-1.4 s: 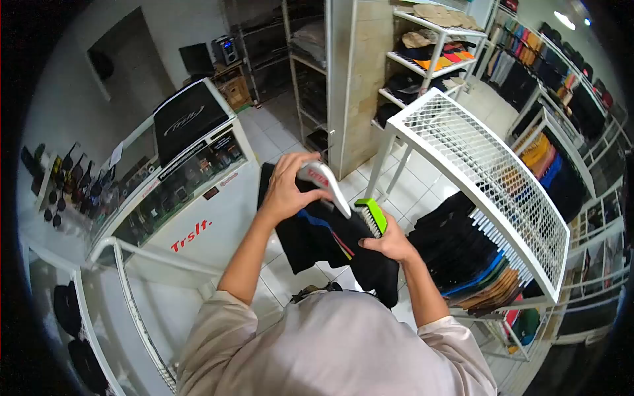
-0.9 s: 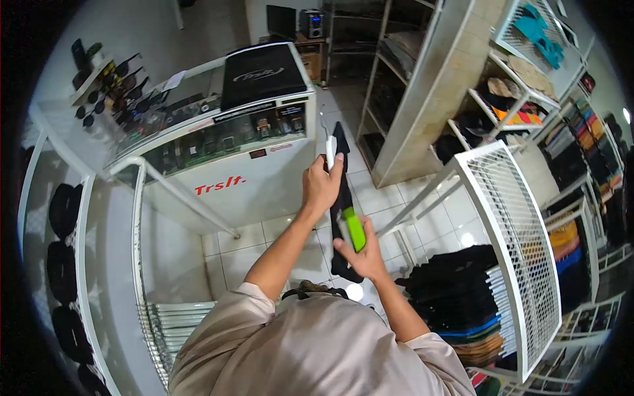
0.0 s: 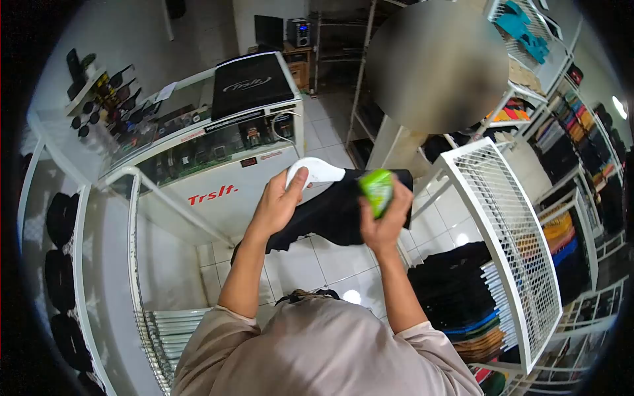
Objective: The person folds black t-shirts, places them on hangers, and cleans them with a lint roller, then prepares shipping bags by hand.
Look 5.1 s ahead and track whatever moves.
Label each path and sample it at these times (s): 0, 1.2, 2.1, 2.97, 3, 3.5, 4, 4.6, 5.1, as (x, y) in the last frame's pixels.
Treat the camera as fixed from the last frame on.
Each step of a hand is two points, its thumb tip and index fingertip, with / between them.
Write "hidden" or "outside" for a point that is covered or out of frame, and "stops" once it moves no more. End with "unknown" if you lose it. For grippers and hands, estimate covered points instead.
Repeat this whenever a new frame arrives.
black t-shirt on white hanger: (327, 210) (389, 243) (383, 227) (405, 251) (406, 252) (446, 260) (427, 262) (432, 271) (454, 263)
green lint brush: (376, 190) (466, 229) (466, 221) (477, 258) (478, 261) (515, 278) (526, 275) stops
left hand: (302, 169)/(308, 179) (361, 219)/(385, 210) (360, 219)/(372, 209) (398, 199)/(398, 199) (399, 200)/(399, 200) (441, 225)/(433, 225) (432, 258)/(439, 248) (454, 267)/(457, 253) (451, 265)/(455, 260)
right hand: (363, 200)/(393, 176) (465, 232)/(484, 226) (465, 223)/(482, 217) (467, 256)/(491, 258) (471, 259)/(494, 262) (518, 277)/(528, 279) (524, 281)/(537, 281) (409, 282)/(415, 282) (448, 265)/(451, 266)

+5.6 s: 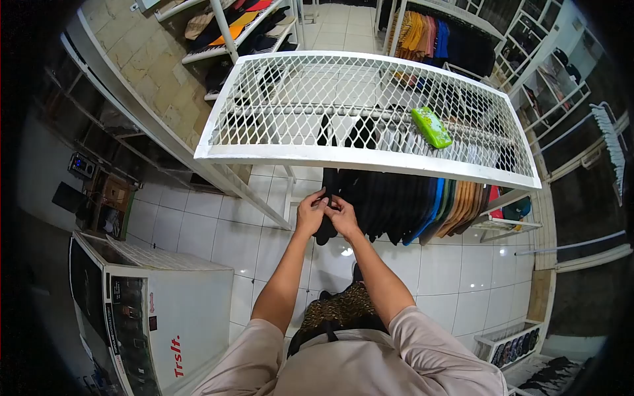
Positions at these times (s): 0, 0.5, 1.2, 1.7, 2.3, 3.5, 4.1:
black t-shirt on white hanger: (328, 193) (333, 193) (359, 193) (365, 193) (361, 191) hidden hidden
left hand: (325, 198)/(323, 188) (338, 200)/(330, 179) (369, 202)/(364, 180) (372, 206)/(369, 181) (367, 220)/(363, 206) (496, 277)/(494, 265) (533, 256)/(531, 250)
right hand: (321, 206)/(330, 195) (366, 209)/(373, 195) (377, 210)/(381, 198) (383, 211)/(388, 198) (378, 223)/(381, 203) (515, 293)/(520, 286) (551, 276)/(552, 271)

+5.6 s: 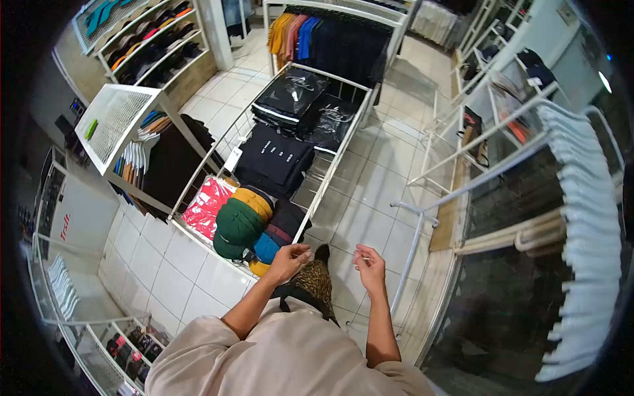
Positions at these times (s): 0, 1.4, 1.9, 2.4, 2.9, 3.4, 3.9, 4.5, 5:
black plastic shipping bag with logo: (331, 122) (331, 113) (327, 128) (327, 128) (327, 123) (325, 98) (313, 56) (257, 172) (286, 326)
left hand: (310, 255)/(309, 248) (343, 121)/(337, 122) (335, 146)/(320, 137) (336, 138)/(320, 136) (338, 137)/(321, 136) (327, 106)/(308, 98) (318, 70)/(312, 70) (245, 174)/(234, 178) (293, 378)/(282, 376)
right hand: (356, 253)/(358, 246) (343, 104)/(342, 102) (338, 113)/(341, 102) (333, 116)/(338, 107) (333, 109)/(335, 108) (339, 92)/(338, 89) (331, 42)/(324, 37) (291, 146)/(283, 147) (253, 289)/(247, 288)

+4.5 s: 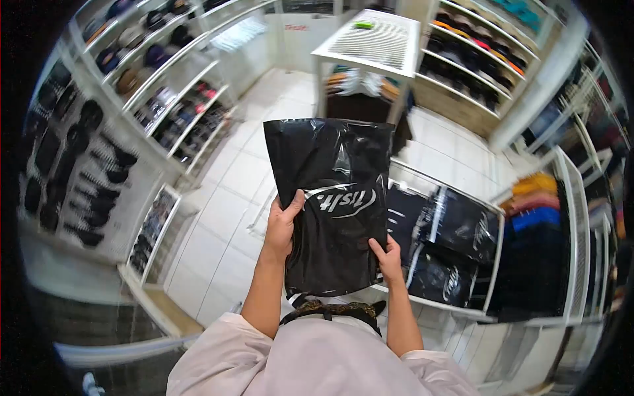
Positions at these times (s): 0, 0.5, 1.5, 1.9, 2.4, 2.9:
black plastic shipping bag with logo: (332, 206) (196, 237) (174, 119) (208, 80) (258, 46) (306, 11)
left hand: (301, 191)/(304, 182) (159, 235)/(163, 228) (150, 124)/(154, 119) (189, 75)/(194, 71) (247, 38)/(253, 37) (295, 1)/(299, 0)
right hand: (372, 238)/(374, 230) (226, 212)/(229, 207) (203, 101)/(206, 98) (235, 71)/(241, 68) (280, 44)/(287, 42) (328, 11)/(334, 11)

